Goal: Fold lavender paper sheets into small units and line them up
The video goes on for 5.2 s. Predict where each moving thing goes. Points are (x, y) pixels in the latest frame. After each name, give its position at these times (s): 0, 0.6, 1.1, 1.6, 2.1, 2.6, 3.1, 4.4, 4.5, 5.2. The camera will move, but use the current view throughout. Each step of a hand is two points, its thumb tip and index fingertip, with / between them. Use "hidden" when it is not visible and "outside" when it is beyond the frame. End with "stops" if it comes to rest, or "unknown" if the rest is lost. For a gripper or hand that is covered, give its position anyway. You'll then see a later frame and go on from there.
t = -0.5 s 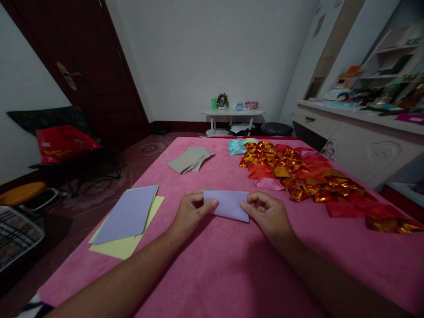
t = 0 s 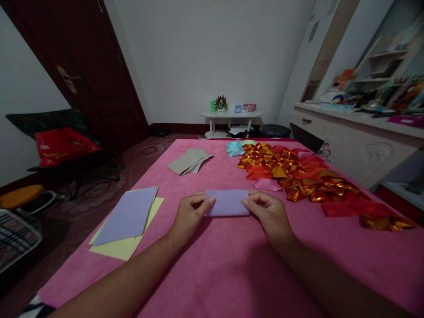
folded lavender paper sheet: (227, 202) (229, 204) (230, 203) (229, 204) (228, 205) (229, 205) (231, 205) (231, 212) stops
left hand: (215, 200)/(215, 210) (215, 199)/(215, 208) (213, 198)/(213, 208) (214, 200)/(211, 211) (212, 200)/(210, 211) (214, 201)/(210, 211) (215, 202)/(211, 210) (215, 202)/(207, 202) (216, 204)/(209, 198) (219, 209)/(226, 207)
right hand: (243, 200)/(247, 206) (246, 196)/(246, 201) (246, 196)/(249, 202) (245, 196)/(247, 199) (245, 197)/(246, 197) (246, 197)/(249, 198) (247, 196)/(250, 197) (246, 198)/(253, 203) (245, 199)/(252, 204) (245, 205)/(241, 204)

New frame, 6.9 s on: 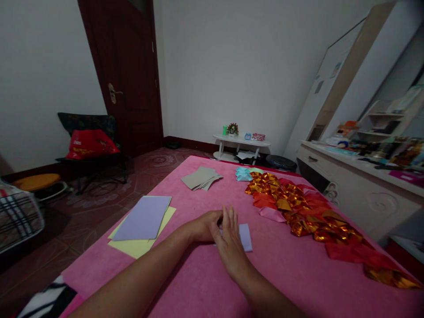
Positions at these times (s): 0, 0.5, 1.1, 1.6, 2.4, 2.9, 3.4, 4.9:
folded lavender paper sheet: (241, 237) (234, 238) (243, 221) (239, 205) (232, 201) (238, 207) (236, 205) (245, 208)
left hand: (228, 239)/(236, 227) (232, 230)/(233, 225) (236, 218)/(234, 223) (237, 210)/(234, 223) (231, 205)/(224, 218) (236, 210)/(231, 218) (244, 217)/(241, 232) (238, 214)/(235, 235)
right hand: (215, 223)/(225, 209) (240, 227)/(241, 214) (253, 213)/(253, 215) (241, 218)/(241, 225) (258, 214)/(248, 224) (249, 217)/(243, 231) (245, 219)/(244, 237) unknown

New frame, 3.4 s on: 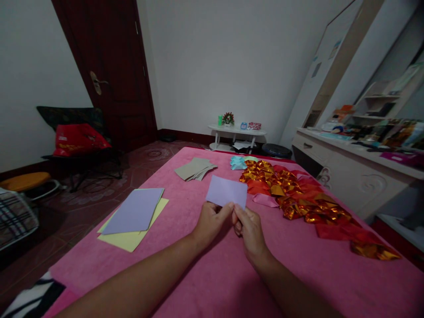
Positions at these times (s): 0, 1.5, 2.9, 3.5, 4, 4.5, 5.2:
folded lavender paper sheet: (227, 193) (236, 194) (224, 210) (224, 211) (224, 211) (228, 193) (228, 199)
left hand: (235, 203)/(232, 218) (228, 201)/(227, 221) (214, 192)/(208, 207) stops

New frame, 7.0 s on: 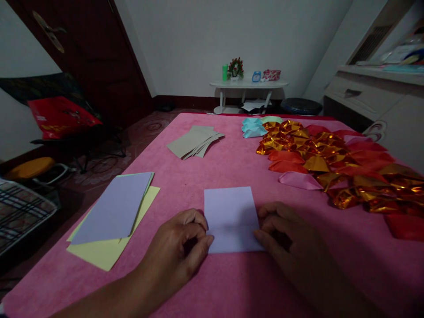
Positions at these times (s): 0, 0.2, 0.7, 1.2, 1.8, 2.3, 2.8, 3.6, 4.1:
folded lavender paper sheet: (232, 219) (236, 224) (235, 221) (234, 220) (234, 222) (234, 222) (233, 221) (239, 224) (261, 198)
left hand: (209, 238)/(200, 257) (209, 239)/(202, 255) (213, 259)/(224, 256) (217, 244)/(210, 260) (215, 239)/(207, 260) (215, 238)/(208, 255) (213, 238)/(209, 243) (221, 233)/(210, 223) (251, 216)/(236, 218)
right hand: (260, 231)/(264, 243) (258, 241)/(262, 249) (263, 249)/(259, 241) (260, 237)/(266, 247) (264, 236)/(269, 251) (263, 233)/(269, 246) (264, 234)/(268, 238) (257, 228)/(268, 228) (281, 216)/(271, 206)

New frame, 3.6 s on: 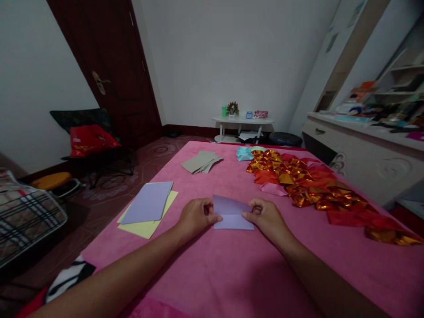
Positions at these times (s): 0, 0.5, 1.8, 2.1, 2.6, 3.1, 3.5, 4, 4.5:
folded lavender paper sheet: (233, 213) (244, 192) (235, 192) (236, 193) (237, 194) (242, 199) (243, 199) (251, 190) (248, 192)
left hand: (221, 219)/(214, 214) (238, 201)/(230, 207) (236, 198)/(234, 201) (237, 199)/(235, 202) (238, 202)/(235, 205) (230, 197)/(222, 205) (226, 190)/(220, 202) (244, 203)/(235, 195) (237, 201)/(232, 215)
right hand: (243, 214)/(250, 214) (254, 199)/(251, 199) (253, 200)/(259, 199) (255, 199)/(257, 203) (255, 200)/(259, 199) (245, 209)/(250, 216) (247, 208)/(252, 217) (251, 203)/(253, 211) (250, 207)/(247, 203)

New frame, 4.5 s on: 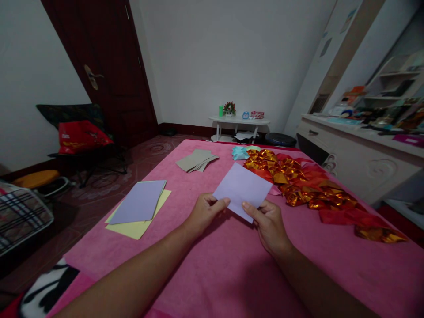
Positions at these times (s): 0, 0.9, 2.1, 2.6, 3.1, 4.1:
folded lavender paper sheet: (242, 191) (246, 187) (236, 161) (237, 164) (247, 172) (232, 177)
left hand: (231, 200)/(226, 214) (235, 201)/(236, 216) (237, 172)/(232, 182) (225, 168)/(223, 181) (235, 174)/(232, 188) (224, 169)/(216, 165)
right hand: (244, 206)/(242, 202) (234, 204)/(237, 216) (245, 173)/(242, 182) (248, 174)/(246, 186) unknown

